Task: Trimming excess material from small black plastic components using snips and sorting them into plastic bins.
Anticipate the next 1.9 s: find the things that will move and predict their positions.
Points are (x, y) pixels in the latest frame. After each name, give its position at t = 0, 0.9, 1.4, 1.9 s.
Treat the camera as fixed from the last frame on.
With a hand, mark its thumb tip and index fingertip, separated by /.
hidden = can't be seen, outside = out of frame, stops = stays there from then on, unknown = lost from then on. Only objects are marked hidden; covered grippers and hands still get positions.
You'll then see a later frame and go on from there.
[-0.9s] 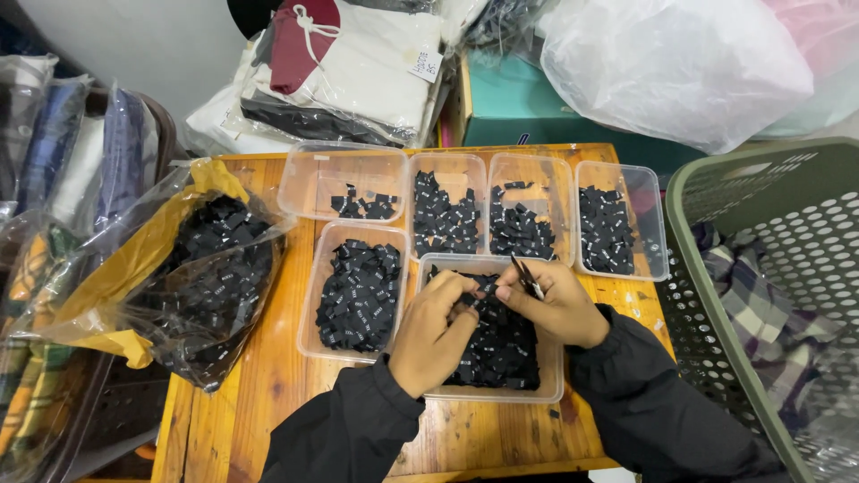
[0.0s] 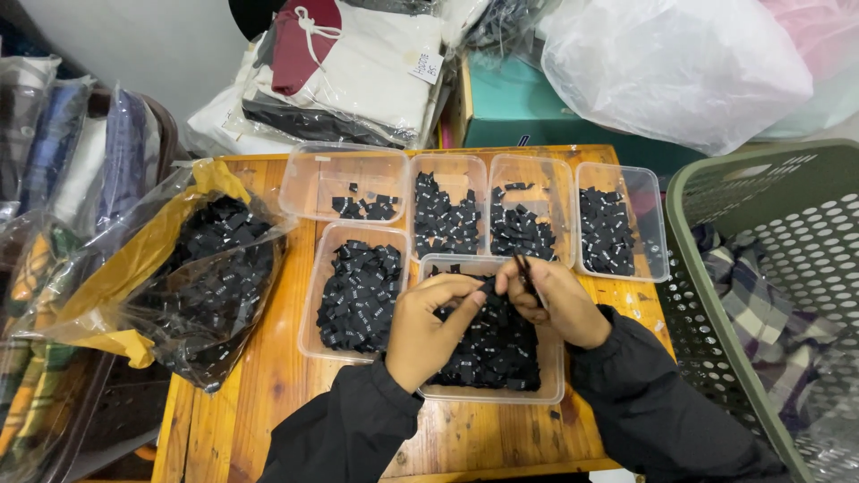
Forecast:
black thread snips: (529, 280) (492, 285) stops
right hand: (523, 266)/(499, 287) (493, 269)/(500, 313) (491, 270)/(507, 314) (496, 275)/(506, 309)

